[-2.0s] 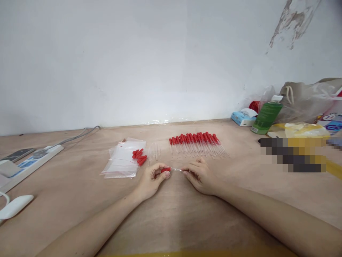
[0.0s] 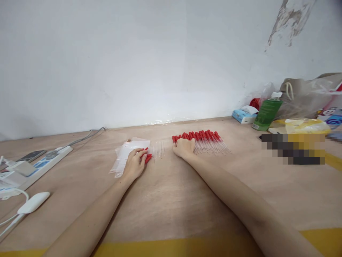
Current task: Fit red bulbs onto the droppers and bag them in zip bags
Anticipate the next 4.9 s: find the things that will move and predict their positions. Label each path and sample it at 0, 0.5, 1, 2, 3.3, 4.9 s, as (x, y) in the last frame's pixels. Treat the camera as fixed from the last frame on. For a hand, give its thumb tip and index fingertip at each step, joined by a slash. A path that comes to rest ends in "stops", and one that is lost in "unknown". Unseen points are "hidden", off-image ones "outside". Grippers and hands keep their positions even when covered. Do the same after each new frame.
red rubber bulb: hidden hidden (138, 148) (169, 164) (168, 167) (174, 138)
left hand: (145, 154)/(148, 152) (140, 151)/(142, 149) (137, 150)/(137, 148) (173, 167)/(172, 164) (168, 166)/(169, 158) (148, 154)/(147, 152)
right hand: (175, 144)/(178, 147) (165, 146)/(170, 149) unknown

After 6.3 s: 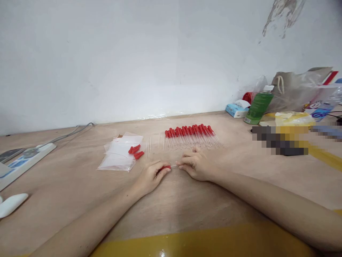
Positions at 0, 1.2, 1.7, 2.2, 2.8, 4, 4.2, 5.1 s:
red rubber bulb: (166, 167) (176, 128) (167, 133) hidden hidden hidden hidden hidden
clear dropper tube: (177, 166) (180, 138) (164, 143) hidden hidden hidden hidden hidden
red rubber bulb: hidden hidden hidden (137, 148) (160, 158) (164, 168) (163, 169) (163, 165)
clear dropper tube: hidden hidden hidden hidden (181, 153) (175, 166) stops
left hand: (170, 168)/(171, 169) (142, 153)/(142, 151) (142, 153)/(143, 150) (142, 152)/(142, 155) (158, 159)/(162, 156) (168, 169)/(171, 169) (168, 169)/(170, 170) (167, 168)/(169, 161)
right hand: (180, 165)/(177, 166) (177, 135)/(181, 140) (166, 138)/(169, 140) (160, 143)/(162, 142) (188, 157)/(183, 155) (182, 165)/(175, 165) (181, 166)/(177, 167) (177, 167)/(172, 169)

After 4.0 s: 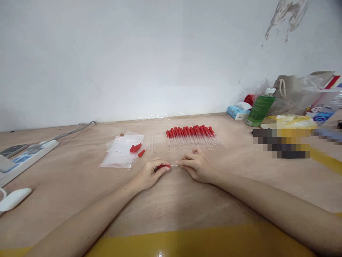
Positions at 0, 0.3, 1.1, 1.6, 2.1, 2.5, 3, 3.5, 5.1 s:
red rubber bulb: (165, 166) (164, 167) (163, 164) (163, 131) stops
clear dropper tube: (176, 166) (175, 166) (174, 164) (165, 139) (165, 140) stops
red rubber bulb: (142, 153) (142, 153) (142, 153) (142, 153) (143, 151) (141, 147) (162, 160) (162, 160) (176, 134)
clear dropper tube: hidden hidden hidden hidden hidden hidden (178, 155) (174, 159) (178, 146)
left hand: (168, 168)/(171, 168) (169, 169)/(171, 169) (168, 167)/(170, 160) (142, 151)/(142, 150) (142, 153)/(143, 149) (141, 150)/(144, 146) (165, 161)/(166, 160) (166, 162)/(166, 160) (140, 147)/(137, 140)
right hand: (183, 164)/(176, 164) (182, 165)/(177, 166) (178, 167)/(172, 168) (165, 137)/(164, 135) (159, 139)/(163, 140) (164, 140)/(166, 141) (185, 157)/(178, 154) (182, 160)/(175, 159) (176, 145)/(174, 148)

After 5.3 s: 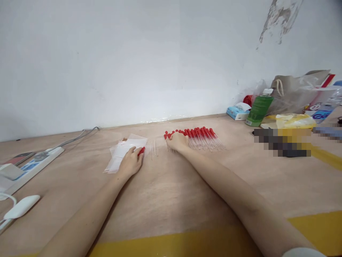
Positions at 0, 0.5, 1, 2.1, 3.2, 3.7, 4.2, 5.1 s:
red rubber bulb: hidden (148, 151) (144, 154) (164, 162) (168, 170) (174, 139) (186, 133) hidden
clear dropper tube: hidden hidden hidden (176, 161) (177, 169) (184, 146) hidden hidden
red rubber bulb: hidden hidden hidden (149, 163) (149, 163) (149, 163) (148, 164) (145, 154)
left hand: (142, 153)/(142, 148) (147, 154)/(149, 153) (145, 155)/(146, 154) (167, 164)/(167, 162) (172, 172)/(172, 171) (152, 159)/(155, 154) (148, 163)/(152, 163) (148, 156)/(150, 153)
right hand: (168, 139)/(170, 143) (159, 142)/(164, 144) (154, 146)/(159, 149) (182, 162)/(179, 163) (180, 168)/(183, 173) (188, 149)/(184, 149) (188, 137)/(187, 139) (156, 143)/(159, 142)

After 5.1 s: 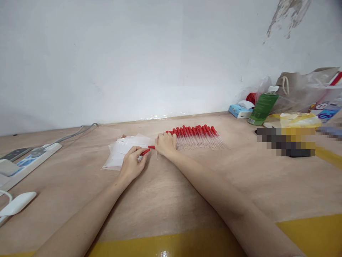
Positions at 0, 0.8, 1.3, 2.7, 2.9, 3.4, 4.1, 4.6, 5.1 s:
red rubber bulb: (145, 152) (163, 158) (169, 163) (172, 134) (162, 132) hidden hidden hidden hidden
clear dropper tube: (158, 151) (180, 149) (178, 161) (178, 138) (167, 137) hidden hidden hidden hidden
red rubber bulb: (151, 147) (151, 147) (151, 147) (153, 149) (153, 150) (150, 151) (159, 152) (171, 160) (170, 162)
clear dropper tube: (158, 150) (158, 150) (158, 150) (158, 150) (159, 150) (164, 148) (170, 145) (178, 158) (179, 161)
left hand: (148, 154)/(149, 151) (163, 159)/(165, 156) (170, 163)/(172, 162) (150, 150)/(152, 143) (151, 152)/(154, 147) (153, 152)/(151, 154) (157, 155)/(160, 151) (170, 161)/(172, 161) (169, 162)/(173, 162)
right hand: (156, 141)/(159, 140) (186, 152)/(180, 149) (185, 162)/(179, 161) (179, 138)/(175, 136) (166, 137)/(165, 137) (162, 142)/(164, 143) (173, 146)/(172, 145) (186, 161)/(180, 159) (185, 163)/(181, 162)

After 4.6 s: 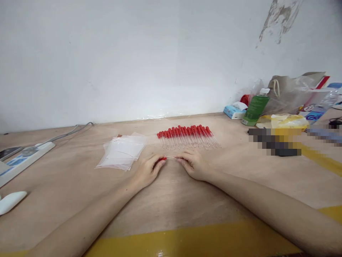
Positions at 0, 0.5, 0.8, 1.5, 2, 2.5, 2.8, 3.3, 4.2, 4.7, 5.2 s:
red rubber bulb: (162, 158) (162, 159) (165, 165) (165, 165) (171, 135) (161, 134) hidden hidden hidden hidden hidden
clear dropper tube: (172, 158) (173, 160) (175, 164) (174, 165) (175, 145) (162, 143) hidden hidden hidden hidden hidden
clear zip bag: (123, 152) (123, 152) (123, 152) (123, 152) (123, 152) (125, 150) (128, 149) (186, 168) (184, 169) (185, 165) (182, 164)
left hand: (165, 161)/(167, 160) (163, 161)/(167, 161) (167, 166)/(170, 167) (167, 167)/(170, 167) (134, 150)/(131, 143) (133, 152)/(134, 151) (130, 147)/(133, 147) (173, 171)/(176, 160) (165, 180)/(176, 172) (163, 181)/(174, 175) (167, 176)/(177, 161)
right hand: (180, 160)/(174, 159) (179, 162)/(175, 162) (180, 164)/(177, 164) (177, 165)/(177, 170) (172, 143)/(177, 150) (162, 139)/(168, 144) (176, 147)/(182, 152) (201, 154)/(198, 151) (193, 175)/(181, 168) (197, 166)/(188, 157) (195, 168)/(190, 159)

